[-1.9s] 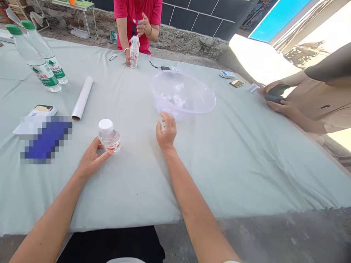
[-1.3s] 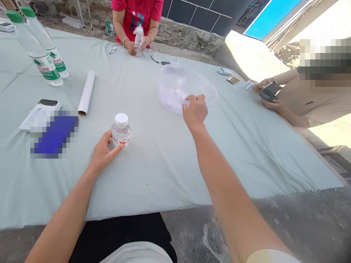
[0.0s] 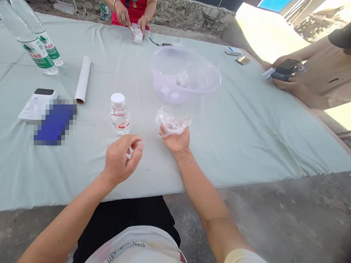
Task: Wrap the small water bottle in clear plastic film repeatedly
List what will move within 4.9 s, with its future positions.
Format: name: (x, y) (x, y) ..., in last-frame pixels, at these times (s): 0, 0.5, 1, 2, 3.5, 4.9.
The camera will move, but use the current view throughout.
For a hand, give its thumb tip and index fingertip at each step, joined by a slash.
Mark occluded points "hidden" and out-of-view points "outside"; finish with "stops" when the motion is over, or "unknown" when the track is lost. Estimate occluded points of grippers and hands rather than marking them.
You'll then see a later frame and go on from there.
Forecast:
sheet of clear plastic film: (172, 122) (161, 127) (160, 131) (161, 145) (121, 161) (118, 165)
left hand: (139, 143)/(141, 141) (155, 133)/(149, 137) (155, 131)/(151, 132) (143, 128)/(142, 132) (90, 163)/(76, 149) (128, 174)/(106, 149)
right hand: (188, 116)/(169, 125) (162, 129)/(161, 128) (174, 128)/(165, 116) (159, 136)/(157, 132) (127, 154)/(129, 135) (149, 167)/(154, 152)

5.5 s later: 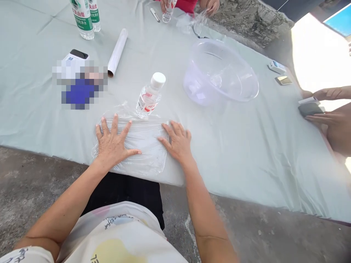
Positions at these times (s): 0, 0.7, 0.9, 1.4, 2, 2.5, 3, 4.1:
small water bottle with red label: (150, 96) (202, 86) (163, 139) (158, 137) (155, 135) (155, 135) (154, 134) (142, 132)
sheet of clear plastic film: (133, 142) (134, 136) (131, 133) (131, 133) (131, 133) (129, 135) (126, 136) (121, 134)
left hand: (140, 151)/(129, 122) (141, 149)/(129, 121) (141, 149)/(129, 120) (141, 147)/(129, 119) (140, 147)/(128, 120) (125, 131)/(120, 117) (147, 107)/(145, 98) (156, 125)/(159, 122)
right hand: (161, 135)/(164, 125) (191, 85)/(192, 80) (159, 130)/(162, 126) (155, 127)/(159, 133) (170, 127)/(170, 129) (164, 144)/(163, 148) (151, 148)/(159, 137) (137, 153)/(133, 143)

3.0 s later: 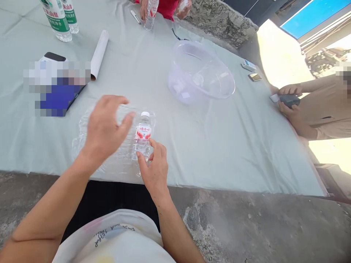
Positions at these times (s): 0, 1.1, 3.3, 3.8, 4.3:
small water bottle with red label: (143, 137) (130, 136) (94, 136) (165, 127) (164, 72)
sheet of clear plastic film: (114, 142) (109, 140) (97, 136) (164, 127) (162, 73)
left hand: (131, 112)/(129, 102) (143, 128)/(147, 125) (83, 153)/(72, 135) (150, 116)/(155, 119) (146, 108)/(155, 111)
right hand: (140, 152)/(148, 140) (127, 159)/(120, 149) (111, 110)/(108, 110) (181, 99)/(178, 112) (183, 27)/(172, 29)

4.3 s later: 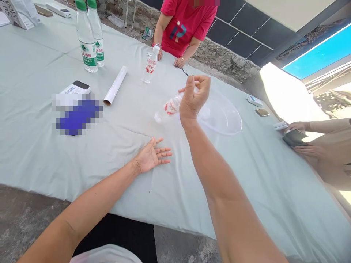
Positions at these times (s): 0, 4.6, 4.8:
small water bottle with red label: (173, 107) (183, 58) (183, 58)
small water bottle with red label: (151, 64) (146, 114) (144, 125)
sheet of clear plastic film: (172, 107) (184, 57) (184, 57)
left hand: (153, 136)/(161, 139) (148, 127)/(144, 116) (144, 138)/(141, 127)
right hand: (192, 78)/(183, 76) (180, 94)/(180, 100) (200, 110)/(207, 110)

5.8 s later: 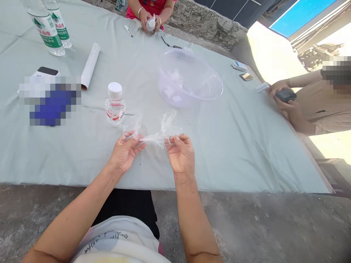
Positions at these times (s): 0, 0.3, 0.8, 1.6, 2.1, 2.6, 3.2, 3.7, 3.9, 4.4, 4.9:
small water bottle with red label: (115, 104) (115, 104) (115, 104) (115, 104) (115, 104) (115, 104) (115, 104) (115, 104) (115, 104) (130, 128) (144, 150)
sheet of clear plastic film: (155, 134) (151, 142) (144, 150) (149, 151) (135, 171) (126, 162) (114, 160) (121, 156) (124, 148) (117, 156) (113, 151)
left hand: (141, 137)/(133, 134) (130, 133)/(122, 133) (134, 134)/(131, 127) (104, 145)/(104, 150) (131, 155)/(123, 161) (101, 133)/(100, 137) (94, 128)/(92, 126) (127, 141)/(134, 147) (129, 148)/(131, 146) (127, 155)/(126, 140) (128, 155)/(126, 137)
right hand: (172, 137)/(180, 138) (174, 147)/(176, 146) (143, 143)/(142, 146) (185, 136)/(187, 139) (164, 149)/(165, 149) (160, 135)/(157, 140) (154, 122)/(154, 125) (152, 120)/(153, 123) (157, 114)/(159, 116) unknown

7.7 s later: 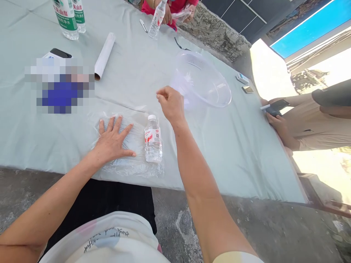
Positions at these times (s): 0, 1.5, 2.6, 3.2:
small water bottle with red label: (153, 139) (154, 141) (136, 132) (127, 138)
sheet of clear plastic film: (127, 145) (130, 134) (115, 139) (115, 139)
left hand: (135, 152)/(131, 125) (163, 120)/(162, 114) (141, 118)/(142, 102) (124, 118)/(134, 113)
right hand: (159, 97)/(155, 96) (154, 150)/(160, 141) (120, 153)/(122, 143) (140, 141)/(140, 131)

